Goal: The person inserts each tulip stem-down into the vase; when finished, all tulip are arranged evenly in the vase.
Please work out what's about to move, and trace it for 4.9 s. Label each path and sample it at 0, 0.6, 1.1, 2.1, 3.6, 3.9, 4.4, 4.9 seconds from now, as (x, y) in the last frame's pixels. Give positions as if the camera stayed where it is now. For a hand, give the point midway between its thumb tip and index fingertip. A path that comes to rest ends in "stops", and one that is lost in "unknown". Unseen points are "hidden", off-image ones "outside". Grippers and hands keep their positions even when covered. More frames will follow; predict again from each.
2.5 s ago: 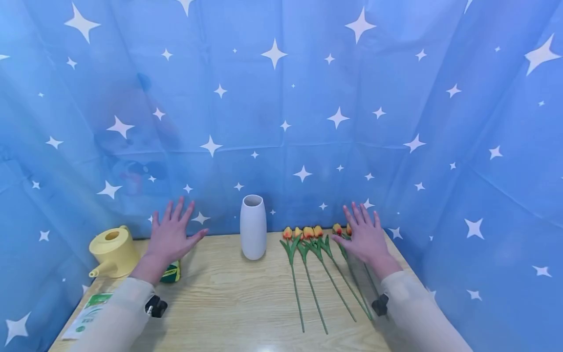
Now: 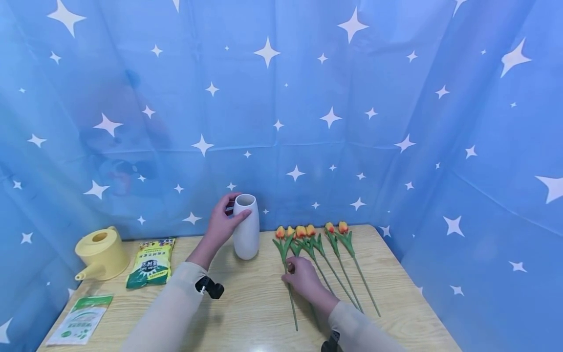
yellow-orange tulip: (285, 259) (285, 259) (284, 253) (300, 226) (324, 193) (326, 186) (327, 176) (304, 169)
right hand: (290, 270) (292, 270) (293, 264) (300, 244) (314, 201) (315, 191) (316, 179) (294, 176)

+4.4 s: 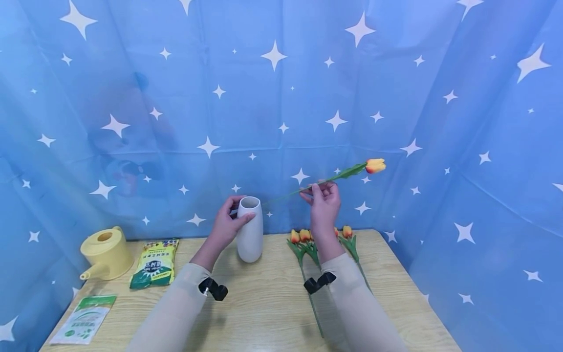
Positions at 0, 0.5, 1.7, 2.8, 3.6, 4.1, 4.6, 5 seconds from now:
yellow-orange tulip: (333, 179) (309, 172) (253, 180) (245, 202) stops
right hand: (322, 182) (299, 179) (261, 193) (263, 196) (284, 206) (301, 229) (308, 255) (309, 266)

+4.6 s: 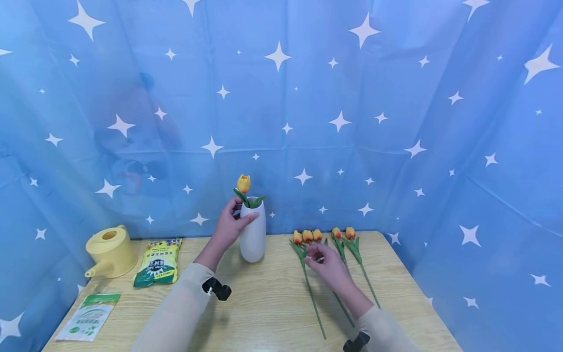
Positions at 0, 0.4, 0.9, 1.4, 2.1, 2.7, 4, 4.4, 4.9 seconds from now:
yellow-orange tulip: (303, 262) (303, 262) (303, 262) (303, 263) (305, 258) (318, 237) (331, 218) (334, 202) (340, 183)
right hand: (311, 256) (312, 266) (311, 271) (311, 275) (314, 267) (319, 252) (322, 230) (322, 212) (328, 189)

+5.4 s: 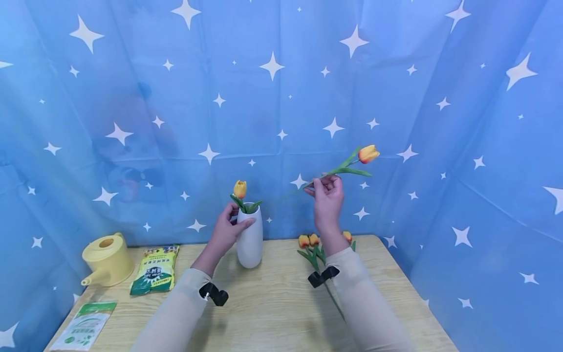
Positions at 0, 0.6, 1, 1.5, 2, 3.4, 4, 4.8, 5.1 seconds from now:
yellow-orange tulip: (334, 172) (316, 167) (296, 167) (266, 176) (254, 183) (251, 201) stops
right hand: (325, 176) (306, 174) (287, 178) (266, 187) (259, 195) (267, 200) (286, 212) (313, 244) (320, 255)

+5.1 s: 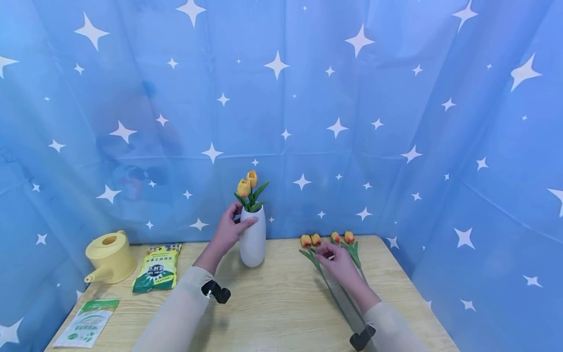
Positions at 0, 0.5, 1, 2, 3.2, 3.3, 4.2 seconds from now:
yellow-orange tulip: (316, 261) (316, 261) (316, 262) (316, 252) (326, 225) (325, 224) (337, 189)
right hand: (322, 255) (327, 269) (329, 274) (328, 264) (326, 236) (325, 235) (328, 195)

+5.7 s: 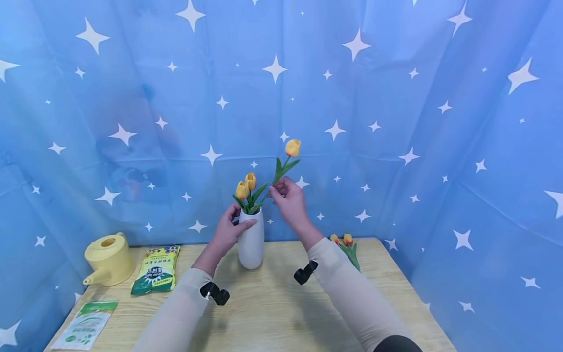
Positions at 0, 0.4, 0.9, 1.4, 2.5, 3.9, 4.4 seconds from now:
yellow-orange tulip: (277, 178) (267, 184) (262, 193) (258, 204) stops
right hand: (277, 187) (270, 194) (267, 202) (266, 202) (299, 218) (336, 264) (337, 270)

